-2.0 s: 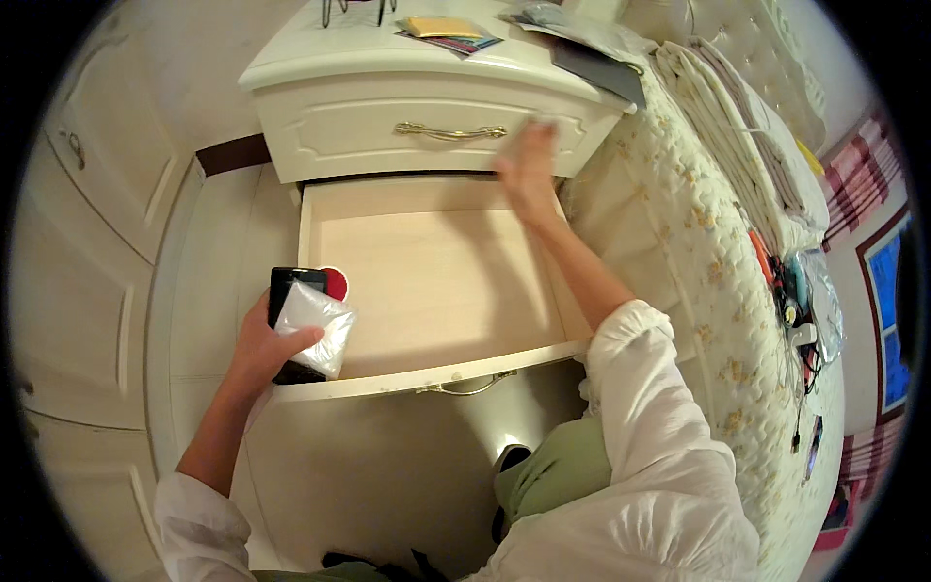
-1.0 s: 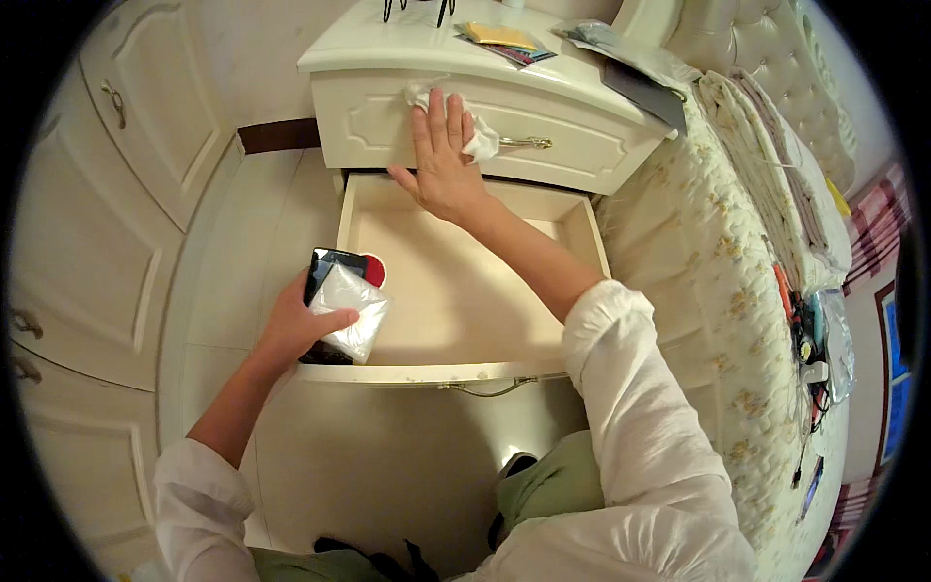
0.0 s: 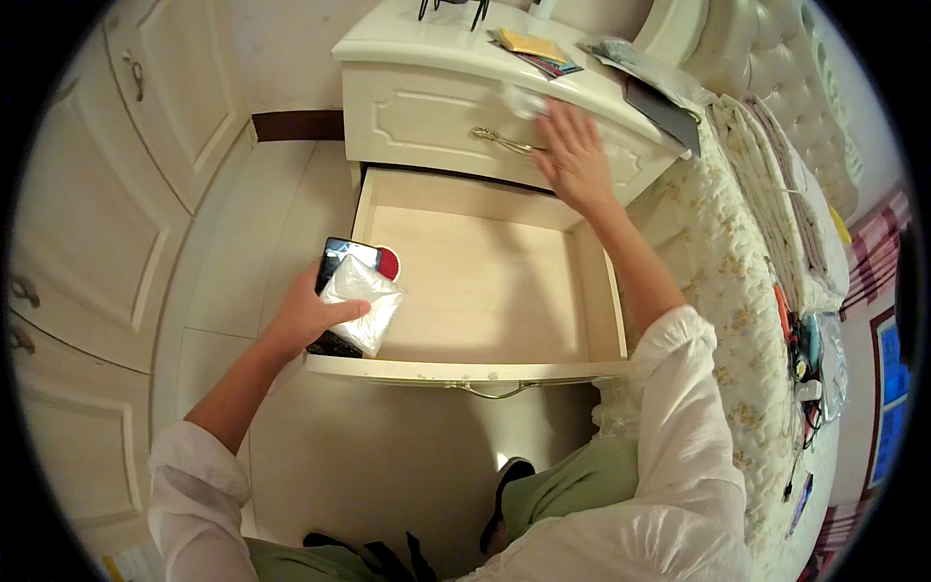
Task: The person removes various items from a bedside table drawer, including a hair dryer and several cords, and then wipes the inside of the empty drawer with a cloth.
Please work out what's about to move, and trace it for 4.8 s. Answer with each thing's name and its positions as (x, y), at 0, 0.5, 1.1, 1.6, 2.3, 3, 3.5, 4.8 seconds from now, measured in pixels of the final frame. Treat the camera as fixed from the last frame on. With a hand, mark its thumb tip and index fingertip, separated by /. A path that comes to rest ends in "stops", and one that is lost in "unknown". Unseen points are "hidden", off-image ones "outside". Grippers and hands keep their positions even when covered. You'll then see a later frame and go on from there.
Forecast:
white wiping cloth: (529, 105) (633, 104) (624, 116) (507, 73) (302, 56) (405, 49) (391, 117) (578, 176)
right hand: (539, 153)/(539, 115) (607, 124)/(615, 106) (609, 123)/(615, 107) (518, 79)/(514, 62) (327, 55)/(320, 49) (439, 93)/(414, 73) (369, 171)/(361, 128) (565, 209)/(570, 182)

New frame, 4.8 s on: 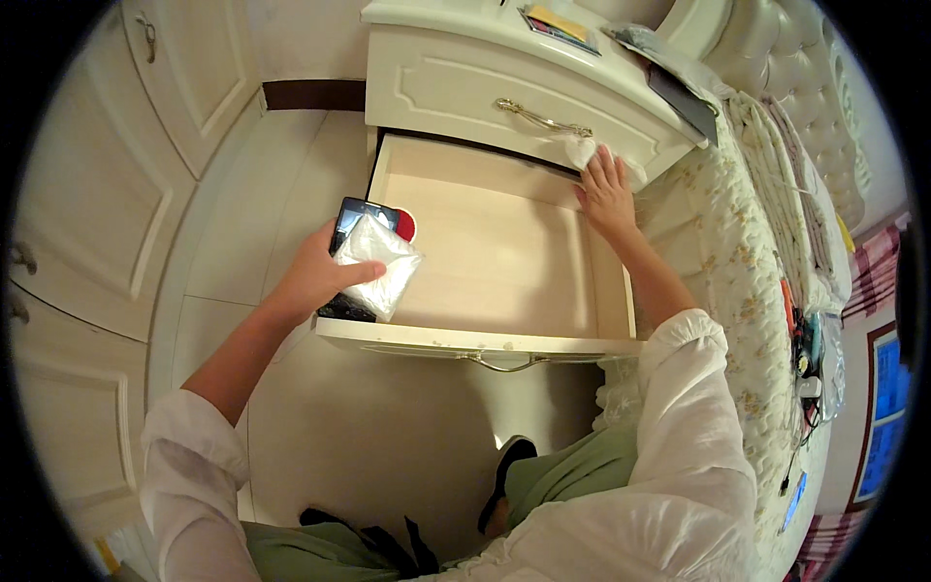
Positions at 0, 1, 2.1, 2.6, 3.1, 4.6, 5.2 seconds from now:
white wiping cloth: (594, 156) (396, 106) (474, 332) (348, 323) (598, 325) (658, 314) (652, 323)
bunch of black phone, white plastic packet and red lint brush: (372, 260) (309, 233) (305, 307) (304, 302) (326, 321) (315, 318) (302, 324)
left hand: (379, 269)/(370, 235) (310, 226)/(319, 222) (298, 308)/(313, 289) (303, 297)/(314, 287) (332, 331)/(329, 299) (321, 326)/(312, 298) (311, 331)/(300, 295)
right hand: (579, 187)/(585, 161) (414, 125)/(383, 112) (496, 379)/(468, 348) (387, 368)/(351, 323) (585, 371)/(581, 331) (652, 346)/(658, 319) (659, 329)/(648, 325)

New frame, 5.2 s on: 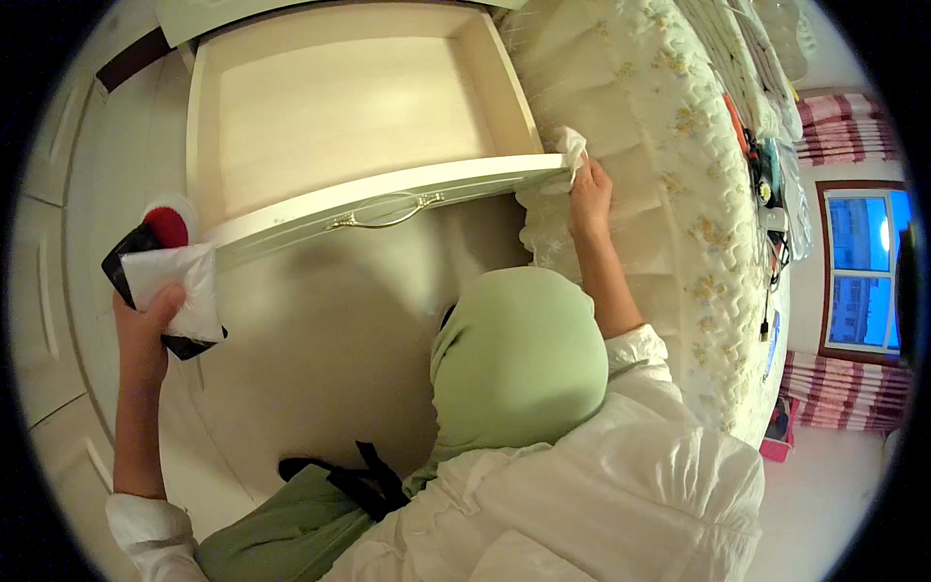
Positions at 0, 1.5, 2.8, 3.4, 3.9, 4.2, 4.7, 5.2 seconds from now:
white wiping cloth: (569, 150) (544, 150) (292, 194) (287, 221) (306, 211) (295, 216) (324, 205) (259, 229)
left hand: (175, 290)/(160, 256) (176, 301)/(160, 268) (167, 281)/(166, 255) (183, 307)/(174, 267) (183, 303)/(175, 266) (181, 307)/(174, 270) (164, 307)/(167, 270) (144, 296)/(163, 264)
right hand: (578, 155)/(564, 152) (539, 190)/(520, 150) (367, 215)/(311, 196) (371, 221)/(298, 229) (371, 216)/(305, 216) (365, 220)/(299, 219) (391, 217)/(322, 213) (326, 231)/(261, 234)

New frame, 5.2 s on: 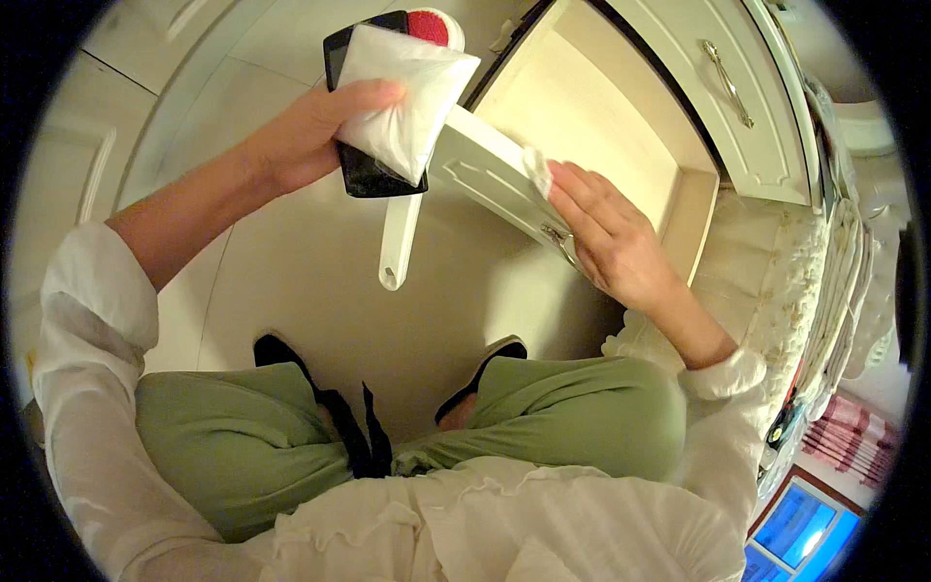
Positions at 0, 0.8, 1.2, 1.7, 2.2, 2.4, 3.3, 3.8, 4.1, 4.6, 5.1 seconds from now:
white wiping cloth: (537, 170) (522, 162) (515, 159) (506, 147) (494, 71) (491, 49) (540, 46) (536, 108) (522, 63) (558, 60) (488, 131)
bunch of black phone, white plastic packet and red lint brush: (399, 105) (379, 108) (382, 101) (365, 71) (397, 134) (408, 131) (434, 157) (439, 150) (434, 155) (418, 97) (488, 21)
left hand: (395, 88)/(418, 87) (378, 86)/(404, 95) (380, 79)/(407, 89) (363, 53)/(389, 62) (393, 167)/(412, 116) (404, 179)/(430, 108) (421, 199)/(466, 129) (427, 198)/(475, 121) (422, 194)/(478, 119) (420, 95)/(436, 83) (510, 10)/(499, 24)
right hand: (573, 226)/(549, 179) (483, 155)/(437, 97) (557, 218)/(526, 165) (553, 205)/(521, 162) (508, 135)/(471, 100) (536, 90)/(503, 54) (519, 75)/(535, 52) (535, 94)/(529, 66) (505, 100)/(522, 64) (566, 71)/(563, 59) (509, 160)/(487, 141)

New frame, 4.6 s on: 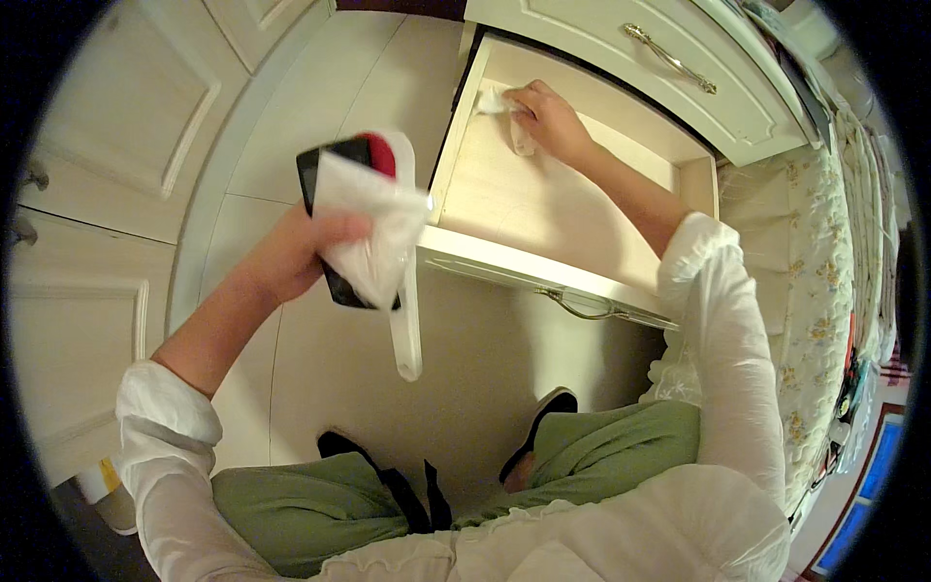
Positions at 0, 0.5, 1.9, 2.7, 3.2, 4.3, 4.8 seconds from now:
white wiping cloth: (505, 111) (462, 210) (444, 228) (472, 75) (517, 123) (476, 138) (495, 87)
bunch of black phone, white plastic packet and red lint brush: (365, 223) (401, 122) outside hidden hidden hidden hidden
left hand: (360, 225)/(381, 199) (409, 107)/(417, 116) outside (414, 260)/(424, 187) (447, 130)/(427, 103) (474, 131)/(466, 91) (479, 124)/(462, 88)
right hand: (516, 118)/(509, 107) (490, 231)/(463, 221) (477, 236)/(448, 241) (490, 91)/(477, 67) (517, 127)/(511, 110) (475, 149)/(475, 144) (491, 108)/(493, 103)

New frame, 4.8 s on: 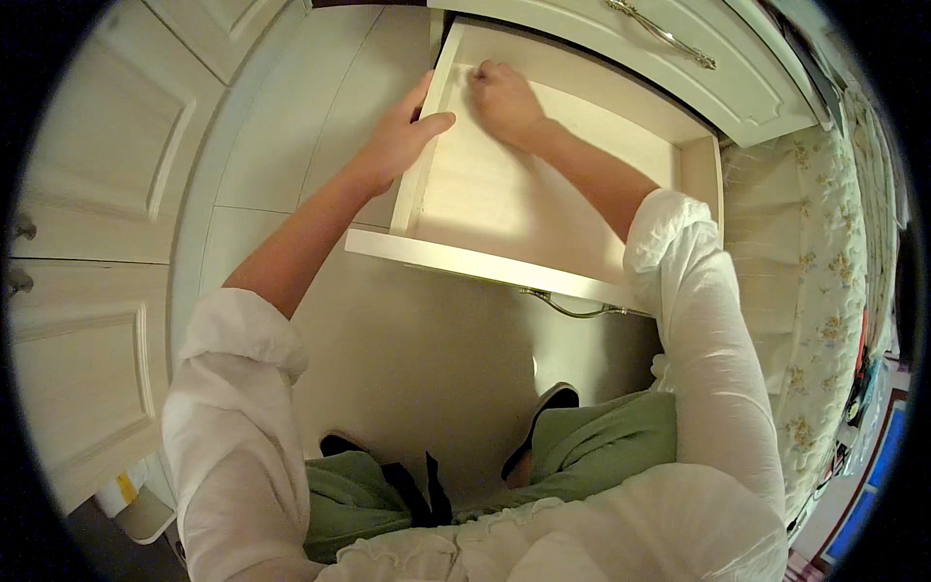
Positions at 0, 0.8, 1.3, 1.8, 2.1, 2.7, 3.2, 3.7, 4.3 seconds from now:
white wiping cloth: (473, 76) (430, 165) (473, 138) (433, 165) (437, 185) (429, 184) (450, 114) (450, 106) (455, 248)
left hand: (452, 119)/(435, 81) (434, 95)/(430, 82) (438, 97)/(433, 83) (437, 101)/(431, 85) (443, 126)/(434, 83) (442, 124)/(430, 81) (442, 130)/(433, 84) stops
right hand: (470, 98)/(472, 92) (420, 163)/(429, 160) (486, 127)/(479, 123) (441, 178)/(443, 151) (451, 192)/(440, 167) (451, 179)/(446, 168) (460, 131)/(459, 124) (469, 113)/(465, 105) (491, 269)/(470, 267)

